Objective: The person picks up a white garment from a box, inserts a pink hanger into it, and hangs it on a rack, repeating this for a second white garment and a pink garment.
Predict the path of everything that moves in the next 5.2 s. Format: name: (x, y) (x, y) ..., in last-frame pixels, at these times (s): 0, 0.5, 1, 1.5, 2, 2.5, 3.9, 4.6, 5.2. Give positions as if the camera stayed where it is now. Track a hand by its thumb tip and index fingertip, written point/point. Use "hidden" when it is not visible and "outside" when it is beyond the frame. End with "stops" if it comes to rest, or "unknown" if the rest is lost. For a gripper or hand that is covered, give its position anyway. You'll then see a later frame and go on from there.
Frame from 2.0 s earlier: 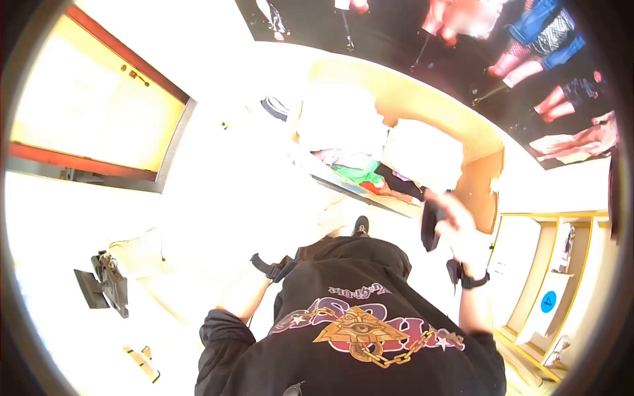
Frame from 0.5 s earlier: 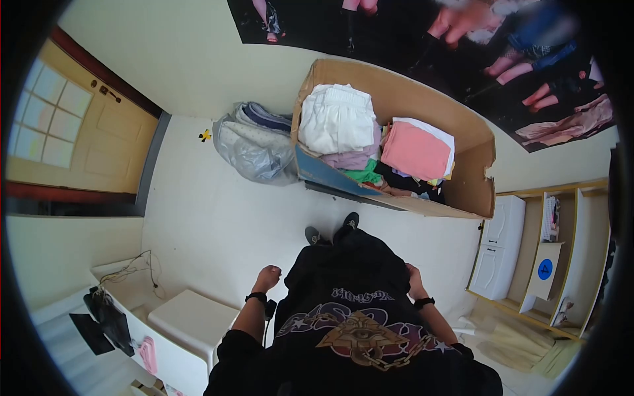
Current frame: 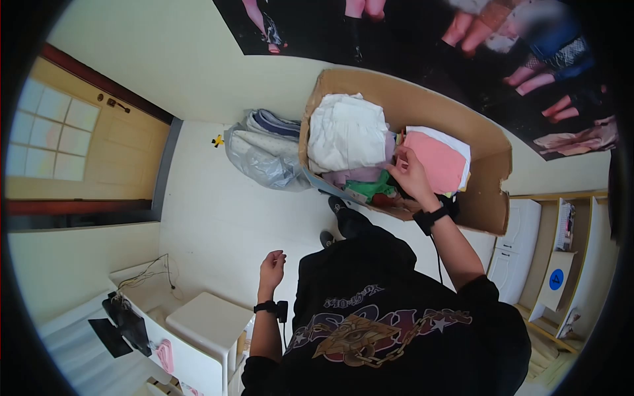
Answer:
white elastic-waist trousers: (347, 133) (343, 141) (347, 139) (367, 137) (231, 298) (256, 375) outside outside outside
left hand: (282, 255)/(281, 252) (277, 237)/(275, 235) (288, 216)/(287, 213) (298, 231)/(234, 197) (255, 377)/(235, 370) outside outside outside outside
right hand: (389, 167)/(395, 153) (355, 129)/(363, 129) (362, 123)/(357, 115) (363, 99)/(328, 79) (231, 352)/(194, 332) outside outside outside outside

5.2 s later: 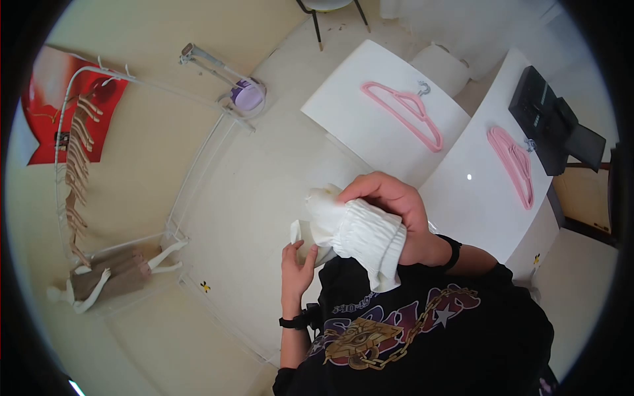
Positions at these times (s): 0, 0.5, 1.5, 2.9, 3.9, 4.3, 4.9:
white elastic-waist trousers: (352, 236) (283, 204) (269, 172) (285, 133) (202, 257) (204, 279) (183, 286)
pink hanger: (403, 113) (403, 113) (403, 113) (396, 97) (194, 214) (225, 271) (186, 277)
left hand: (313, 250)/(301, 243) (283, 240)/(277, 196) (223, 174)/(221, 164) (240, 161)/(231, 150) (190, 257)/(193, 259) (191, 286)/(196, 284) (182, 311)/(180, 313)
right hand: (350, 236)/(340, 201) (269, 207)/(249, 171) (322, 161)/(318, 154) (427, 111)/(430, 114) (191, 224)/(204, 228) (211, 257)/(208, 251) (180, 255)/(185, 242)

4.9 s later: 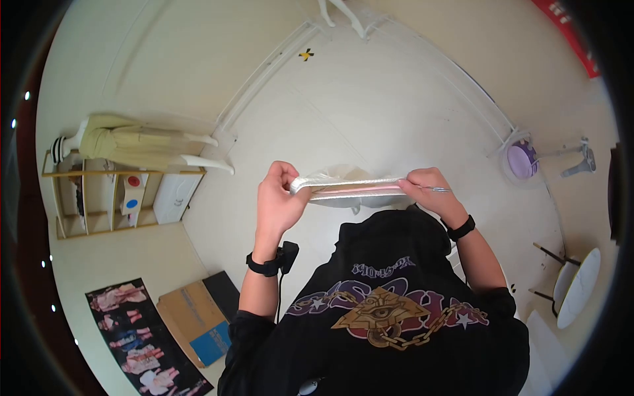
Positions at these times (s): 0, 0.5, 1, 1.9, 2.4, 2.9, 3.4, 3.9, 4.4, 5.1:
white elastic-waist trousers: (347, 188) (346, 158) (349, 82) (238, 77) (244, 38) (253, 8) outside outside outside outside
pink hanger: (362, 188) (326, 120) (300, 36) (192, 34) (196, 7) outside outside outside stops
left hand: (301, 185)/(295, 176) (299, 129)/(287, 124) (270, 60)/(273, 58) (186, 64)/(185, 64) (183, 29)/(183, 29) outside outside outside outside outside
right hand: (399, 183)/(417, 191) (337, 117)/(353, 123) (301, 29)/(316, 39) (199, 32)/(197, 28) outside outside outside outside outside outside

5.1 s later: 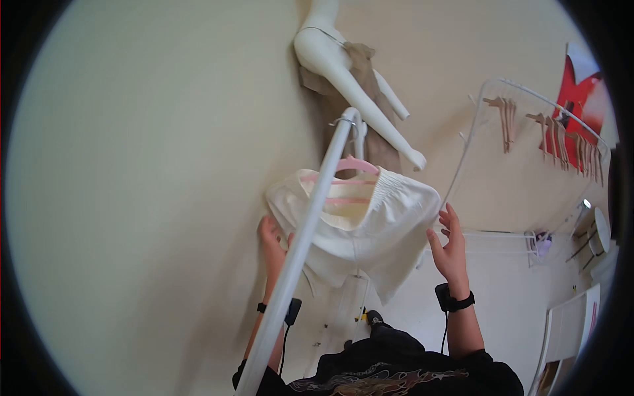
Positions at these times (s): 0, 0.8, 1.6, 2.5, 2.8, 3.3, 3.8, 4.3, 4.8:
left hand: (287, 231)/(273, 217) (434, 331)/(433, 330) (543, 369)/(540, 369) unknown
right hand: (431, 229)/(445, 207) (501, 347)/(500, 345) unknown

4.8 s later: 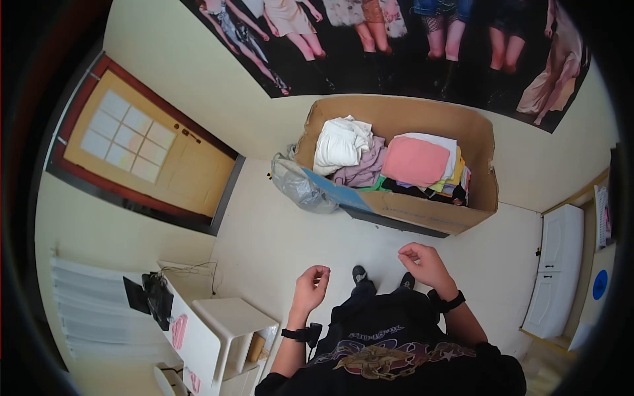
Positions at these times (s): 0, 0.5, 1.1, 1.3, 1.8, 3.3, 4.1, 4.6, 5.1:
white elastic-waist trousers: (343, 144) (343, 144) (342, 133) (340, 133) (354, 95) outside hidden hidden hidden
left hand: (326, 272)/(327, 270) (348, 167)/(341, 154) (348, 157)/(346, 137) (336, 131)/(332, 132) (317, 122)/(327, 110) outside unknown
right hand: (401, 258)/(401, 255) (433, 214)/(432, 213) (403, 212)/(405, 213) (396, 212)/(398, 212) (395, 201)/(400, 194) outside unknown

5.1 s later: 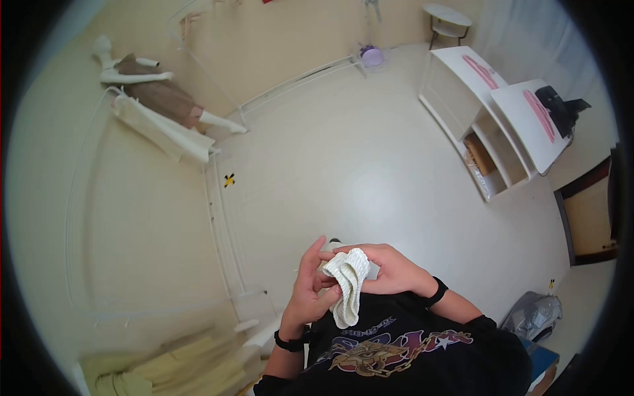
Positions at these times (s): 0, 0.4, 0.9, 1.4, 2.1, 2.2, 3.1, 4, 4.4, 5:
white elastic-waist trousers: (347, 282) (322, 186) (393, 113) (441, 76) (460, 45) (452, 40) (437, 17) (433, 20) (409, 7) (383, 1)
pink hanger: (479, 70) (479, 70) (479, 70) (479, 70) (479, 70) (479, 70) (481, 67) (478, 60) (458, 2) outside
left hand: (340, 284)/(329, 244) (314, 188)/(317, 170) (375, 105)/(375, 92) (404, 60)/(405, 59) (444, 30)/(447, 29) (437, 27)/(440, 25) (426, 8)/(425, 5) (418, 6)/(416, 4) (398, 4)/(395, 2) (378, 2)/(374, 0)
right hand: (356, 280)/(336, 253) (336, 194)/(335, 166) (409, 129)/(418, 126) (465, 86)/(469, 85) (477, 62)/(480, 62) (470, 57)/(472, 57) (489, 83)/(493, 82) (493, 71)/(494, 71) (462, 13)/(461, 12) outside

